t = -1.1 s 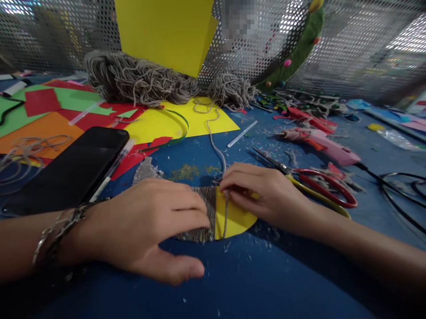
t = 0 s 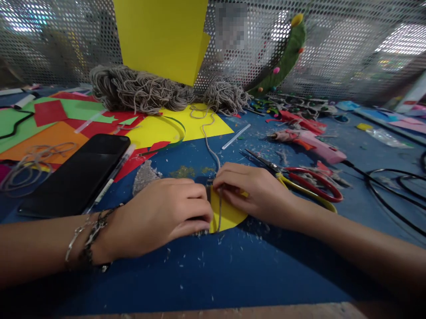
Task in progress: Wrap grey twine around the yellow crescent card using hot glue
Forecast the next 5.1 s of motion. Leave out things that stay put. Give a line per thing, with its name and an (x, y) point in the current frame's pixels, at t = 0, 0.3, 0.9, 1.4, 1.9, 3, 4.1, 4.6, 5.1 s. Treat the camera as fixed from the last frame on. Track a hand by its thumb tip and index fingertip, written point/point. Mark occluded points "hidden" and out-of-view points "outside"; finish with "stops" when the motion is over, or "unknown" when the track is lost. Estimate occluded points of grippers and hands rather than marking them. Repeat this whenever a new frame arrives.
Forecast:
grey twine strand: (220, 196) (221, 196) (220, 195) (220, 189) (220, 193) (214, 186) stops
pink hot glue gun: (308, 143) (308, 143) (308, 143) (308, 143) (308, 143) (311, 134) (249, 120) (245, 120) (243, 123)
left hand: (209, 222)/(206, 226) (209, 215)/(201, 222) (206, 202)/(208, 201) (212, 194)/(187, 219) (211, 187)/(209, 190) (216, 136)/(209, 144) (249, 111)/(245, 110) (245, 115)/(247, 107) (240, 122)/(240, 115)
right hand: (223, 186)/(214, 193) (223, 186)/(214, 192) (222, 189)/(213, 193) (223, 181)/(215, 187) (234, 139)/(227, 142) (330, 135)/(337, 144) (283, 119)/(278, 103) unknown

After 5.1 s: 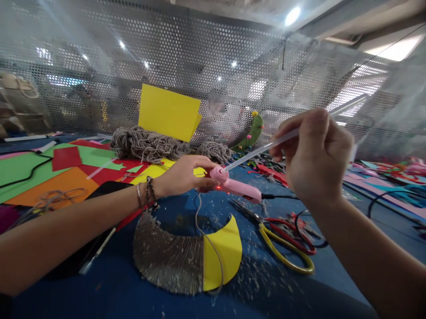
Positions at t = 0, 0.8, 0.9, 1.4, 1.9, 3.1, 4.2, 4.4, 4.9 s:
grey twine strand: (204, 235) (204, 235) (204, 235) (204, 235) (204, 235) (212, 237) (186, 249) (181, 225) (178, 238)
pink hot glue gun: (225, 181) (223, 185) (222, 185) (225, 185) (228, 188) (255, 175) (265, 170) (254, 182) (234, 225)
long translucent glue stick: (290, 136) (284, 143) (275, 140) (272, 133) (270, 134) (305, 132) (307, 143) (288, 149) (242, 181)
left hand: (221, 184)/(222, 178) (222, 188)/(219, 185) (221, 188)/(220, 184) (220, 186)/(217, 189) (221, 189)/(220, 190) (205, 225)/(215, 231) (180, 240)/(177, 244) (183, 259)/(177, 274) (185, 278)/(190, 294)
right hand: (317, 108)/(279, 139) (240, 161)/(238, 165) (237, 159)/(238, 163) (235, 150)/(239, 161) (233, 150)/(244, 167) (261, 187)/(265, 188) (260, 185)/(281, 183) (251, 196)/(268, 189) (249, 242)/(246, 216)

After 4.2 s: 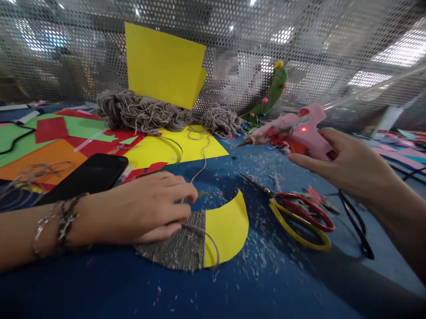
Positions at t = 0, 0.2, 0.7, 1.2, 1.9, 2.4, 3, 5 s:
yellow crescent card partly wrapped in twine: (198, 239) (199, 238) (199, 238) (198, 237) (198, 237) (198, 236) (198, 236) (203, 221)
grey twine strand: (186, 225) (181, 200) (177, 214) (176, 212) (176, 211) (175, 212) (176, 211) (185, 209)
pink hot glue gun: (298, 132) (286, 146) (257, 203) (249, 210) (251, 209) (253, 201) (254, 192) hidden
long translucent glue stick: (375, 87) (343, 97) (257, 151) (247, 157) (247, 156) (252, 153) (257, 151) hidden
left hand: (179, 216)/(176, 220) (182, 238)/(176, 251) (183, 260)/(190, 268) (183, 256)/(189, 267) (186, 255)/(188, 269) (184, 252)/(188, 268) (184, 250)/(188, 267) (176, 237)/(199, 189)
right hand: (280, 156)/(309, 153) (269, 169)/(291, 160) (260, 219)/(258, 191) (257, 222)/(253, 198) (258, 223)/(251, 202) (259, 218)/(256, 197) (259, 207)/(256, 190) unknown

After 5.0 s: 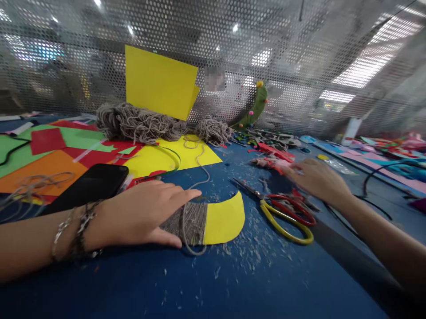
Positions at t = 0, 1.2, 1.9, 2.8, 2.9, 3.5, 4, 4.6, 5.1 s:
yellow crescent card partly wrapped in twine: (202, 223) (196, 219) (196, 217) stops
grey twine strand: (184, 213) (198, 201) (203, 201) stops
left hand: (178, 240)/(197, 193) (177, 235)/(184, 216) (180, 294)/(196, 246) (182, 288)/(193, 248) (183, 285)/(193, 247) (182, 283)/(192, 246) (184, 281)/(194, 244) (182, 285)/(191, 245) (186, 272)/(194, 240)

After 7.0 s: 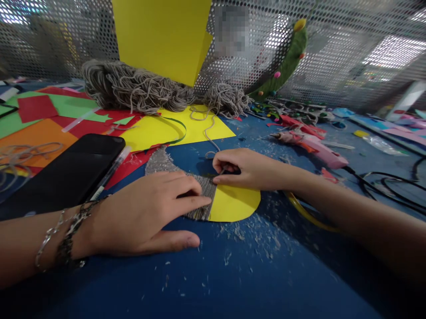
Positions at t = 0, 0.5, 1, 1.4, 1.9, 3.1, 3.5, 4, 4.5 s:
yellow crescent card partly wrapped in twine: (207, 197) (207, 198) (212, 199) (227, 177) (213, 194) (210, 188) (213, 196) (213, 199) (213, 200)
grey twine strand: (219, 175) (221, 171) (238, 167) (244, 160) (230, 178) (206, 163) (206, 163) (206, 163) (208, 177)
pink hot glue gun: (310, 145) (310, 145) (310, 145) (310, 145) (310, 145) (310, 145) (322, 133) (300, 128) (264, 167)
long translucent glue stick: (337, 144) (337, 144) (337, 144) (337, 144) (337, 144) (337, 144) (332, 128) (324, 100) (279, 114)
left hand: (208, 242)/(211, 204) (190, 215)/(204, 175) (182, 199)/(209, 172) (194, 174)/(194, 178) (189, 212)/(202, 201) (194, 178)/(211, 167) (198, 201)/(210, 170) (197, 211)/(213, 174) (198, 212)/(213, 176)
right hand: (211, 181)/(222, 176) (216, 160)/(220, 172) (240, 164)/(232, 163) (249, 155)/(247, 163) (232, 171)/(232, 179) (327, 147)/(351, 150) (324, 141)/(322, 146) (294, 156)/(303, 132) (271, 189)/(268, 163)

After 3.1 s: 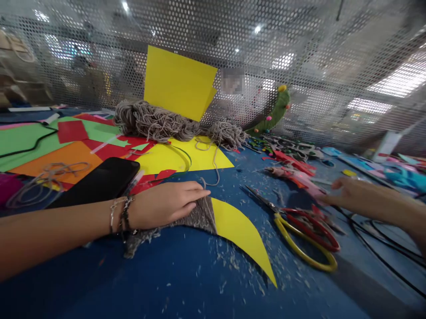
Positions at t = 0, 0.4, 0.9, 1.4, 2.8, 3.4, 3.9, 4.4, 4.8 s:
yellow crescent card partly wrapped in twine: (209, 214) (211, 222) (212, 225) (212, 226) stops
grey twine strand: (204, 191) (204, 191) (204, 191) (208, 204) (200, 215) (200, 217) stops
pink hot glue gun: (300, 181) (305, 173) (279, 172) (250, 199) (240, 195) (241, 189) (241, 186) (244, 184) (287, 172)
long translucent glue stick: (323, 183) (315, 169) (303, 147) (267, 156) (264, 157) (274, 153) (278, 153) (281, 154) (326, 161)
left hand: (196, 204)/(211, 195) (198, 226)/(210, 198) (197, 235)/(212, 201) (198, 237)/(213, 203) (197, 238)/(199, 217) (197, 239)/(199, 217) stops
right hand: (313, 185)/(333, 190) (309, 180)/(309, 183) (281, 191)/(289, 171) (263, 220)/(260, 196) (264, 211)/(258, 192) (264, 204)/(261, 187) (263, 202)/(263, 187) (261, 197)/(265, 184) (290, 179)/(297, 179)

